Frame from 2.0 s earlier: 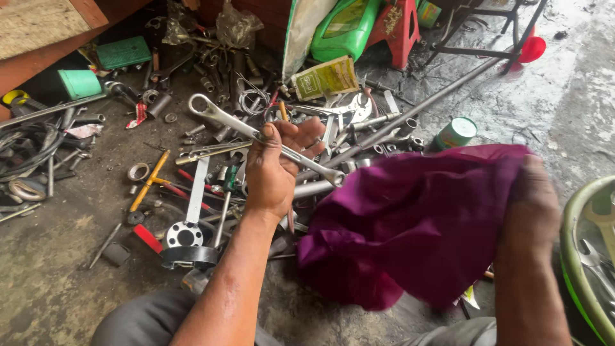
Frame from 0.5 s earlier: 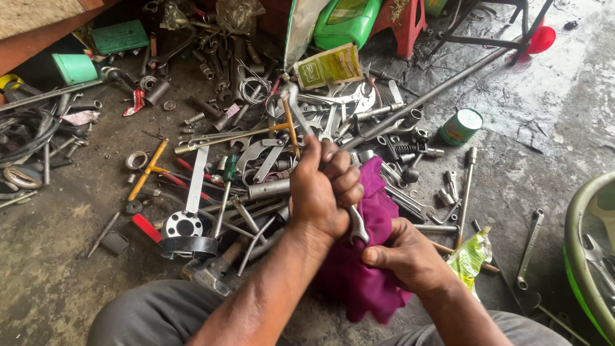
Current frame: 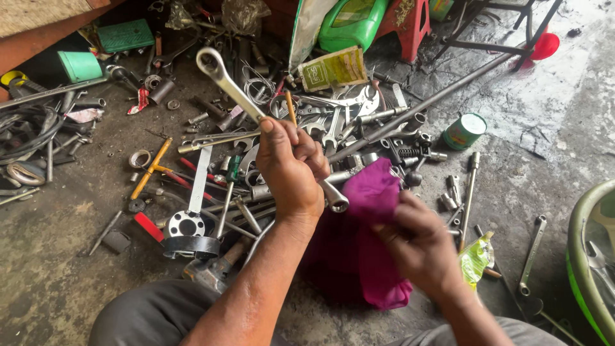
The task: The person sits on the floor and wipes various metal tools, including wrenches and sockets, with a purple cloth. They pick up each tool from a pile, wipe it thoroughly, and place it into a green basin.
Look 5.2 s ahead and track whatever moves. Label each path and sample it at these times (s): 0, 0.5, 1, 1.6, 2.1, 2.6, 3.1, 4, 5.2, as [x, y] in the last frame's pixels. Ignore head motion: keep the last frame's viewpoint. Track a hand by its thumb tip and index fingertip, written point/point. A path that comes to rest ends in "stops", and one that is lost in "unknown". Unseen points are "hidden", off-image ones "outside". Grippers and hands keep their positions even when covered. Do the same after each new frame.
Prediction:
purple cloth: [363, 240] [359, 243] [349, 244] [374, 257] [384, 229] [384, 252] [376, 249] [380, 254] [388, 247]
large silver ring wrench: [274, 132] [309, 133] [282, 139] [314, 132] [360, 159] [391, 177] [369, 157] [393, 193] [374, 197]
left hand: [262, 118]/[294, 142] [314, 141]/[331, 161] [267, 126]/[296, 149] [317, 138]/[328, 150] [377, 159]/[385, 142] [380, 190]/[402, 161] [370, 159]/[373, 141] [400, 185]/[386, 212] [383, 159]/[392, 173]
right hand: [370, 225]/[369, 216] [344, 236]/[342, 231] [350, 239]/[351, 216] [397, 220]/[380, 201] [448, 182]/[432, 172] [412, 196]/[418, 170] [404, 191]/[399, 177] [428, 196]/[417, 182] [403, 201]/[405, 178]

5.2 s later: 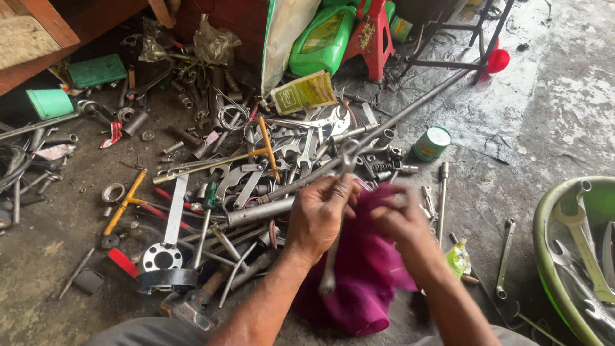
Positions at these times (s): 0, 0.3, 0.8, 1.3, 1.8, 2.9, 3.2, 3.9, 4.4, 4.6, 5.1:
purple cloth: [363, 264] [338, 274] [290, 211] [304, 262] [294, 248] [310, 266] [314, 265] [330, 262] [334, 269] [333, 269] [337, 266]
large silver ring wrench: [337, 219] [366, 256] [454, 274] [582, 300] stops
small silver ring wrench: [505, 258] [505, 258] [505, 258] [505, 258] [490, 246] [306, 228] [299, 233] [301, 184] [351, 205] [346, 203] [345, 209]
left hand: [350, 179]/[360, 192] [365, 207]/[367, 216] [207, 154]/[263, 147] [321, 178]/[326, 186] [286, 157]/[294, 169] [294, 158]/[315, 173] [296, 159]/[314, 173] [318, 169]/[326, 182] [363, 193]/[369, 176] [360, 192]/[363, 171] [364, 201]/[370, 184]
right hand: [375, 217]/[376, 195] [372, 203]/[353, 206] outside/[609, 167] [419, 214]/[420, 206] [474, 238]/[505, 244] [355, 255]/[350, 233] [371, 232]/[358, 206] [441, 168]/[433, 196] [383, 187]/[381, 177] [371, 198]/[370, 183] [383, 192]/[379, 185]

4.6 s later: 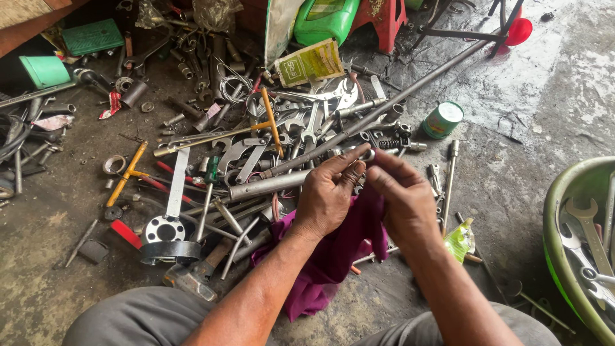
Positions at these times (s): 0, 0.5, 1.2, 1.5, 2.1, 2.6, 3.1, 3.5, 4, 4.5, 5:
purple cloth: [336, 245] [340, 242] [341, 243] [345, 242] [337, 248] [325, 251] [327, 246] [329, 253] [329, 248] [339, 235] [340, 253]
small silver ring wrench: [356, 170] [360, 177] [361, 176] [360, 177] [358, 183] [336, 202] [337, 204] [345, 201] [356, 197] [297, 150] [364, 169]
left hand: [367, 167]/[371, 145] [371, 176]/[377, 158] [371, 174]/[376, 161] [370, 175]/[376, 164] [364, 178]/[367, 174] [353, 177]/[354, 179] [342, 161]/[349, 165] [341, 166]/[347, 169] [356, 176]/[364, 180] [313, 137]/[322, 134] [358, 176]/[371, 162]
right hand: [378, 174]/[377, 158] [391, 168]/[387, 160] [389, 176]/[389, 164] [389, 178]/[388, 170] [375, 185]/[377, 177] [356, 190]/[357, 177] [356, 181]/[362, 170] [349, 183]/[353, 179] [369, 176]/[375, 157] [416, 164]/[413, 138] [375, 168]/[379, 159]

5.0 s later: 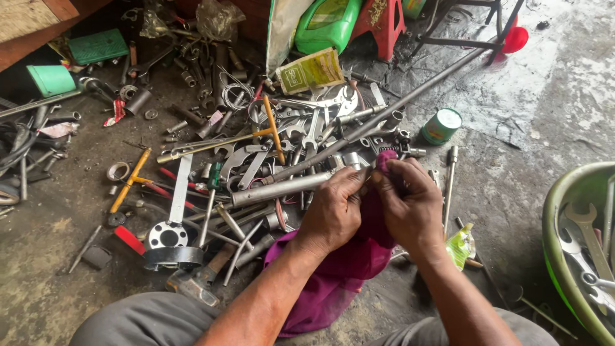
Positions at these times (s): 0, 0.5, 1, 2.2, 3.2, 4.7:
purple cloth: [341, 259] [322, 270] [320, 270] [307, 277] [316, 275] [325, 273]
small silver ring wrench: [363, 178] [315, 169] [297, 155] [275, 156] [284, 162] [318, 161]
left hand: [358, 184]/[371, 170] [308, 142]/[321, 127] [283, 135]/[296, 123] [236, 133]/[270, 155] [247, 138]/[283, 160] [316, 149]/[334, 170]
right hand: [375, 176]/[379, 167] [332, 219]/[328, 220] [337, 211]/[328, 213] [320, 223]/[318, 214] [329, 223]/[329, 215] [341, 223]/[338, 208]

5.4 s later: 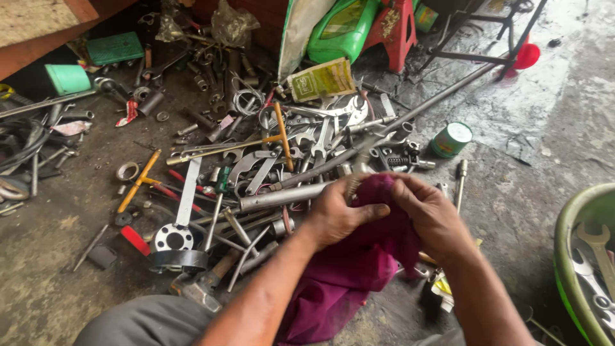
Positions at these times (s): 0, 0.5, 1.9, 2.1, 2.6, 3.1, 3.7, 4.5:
purple cloth: [348, 259] [349, 239] [324, 286] [328, 286] [327, 288] [334, 281] [337, 276] [334, 260]
small silver ring wrench: [354, 183] [332, 172] [298, 151] [310, 153] [316, 159] [321, 165] [307, 161] [270, 154]
left hand: [379, 194]/[378, 172] [358, 179]/[360, 177] [288, 147]/[314, 166] [298, 151]/[322, 171] [307, 161]/[330, 179] [309, 157]/[334, 186] [287, 147]/[312, 188] [252, 144]/[290, 172]
right hand: [399, 186]/[381, 179] [463, 170]/[436, 172] [348, 213]/[350, 202] [354, 209]/[355, 200] [350, 211]/[350, 203] [358, 211]/[367, 204] [367, 211]/[356, 209] [458, 167]/[451, 168]

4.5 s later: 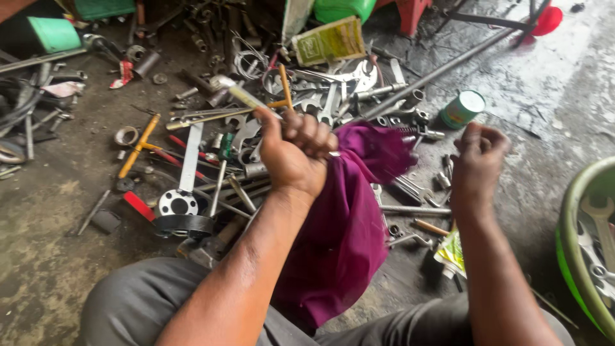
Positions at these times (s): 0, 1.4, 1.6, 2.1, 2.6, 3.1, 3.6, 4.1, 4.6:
purple cloth: [341, 226] [377, 243] [371, 244] [376, 248] [379, 243] [370, 218] [363, 196] [359, 206] [385, 225]
small silver ring wrench: [277, 117] [275, 110] [292, 117] [403, 176] hidden hidden hidden hidden hidden
left hand: [258, 106]/[298, 136] [265, 98]/[285, 111] [278, 100]/[292, 110] [406, 203]/[401, 189] [402, 195]/[404, 188] [353, 153]/[347, 151] [333, 133]/[320, 110] [349, 134]/[339, 155] [379, 193]/[387, 158]
right hand: [468, 137]/[461, 137] [380, 199]/[404, 192] [372, 186]/[380, 167] [447, 156]/[429, 159] [526, 150]/[503, 139] [424, 163]/[430, 156] [428, 160]/[419, 159] [378, 205]/[379, 186] [398, 169]/[393, 165]

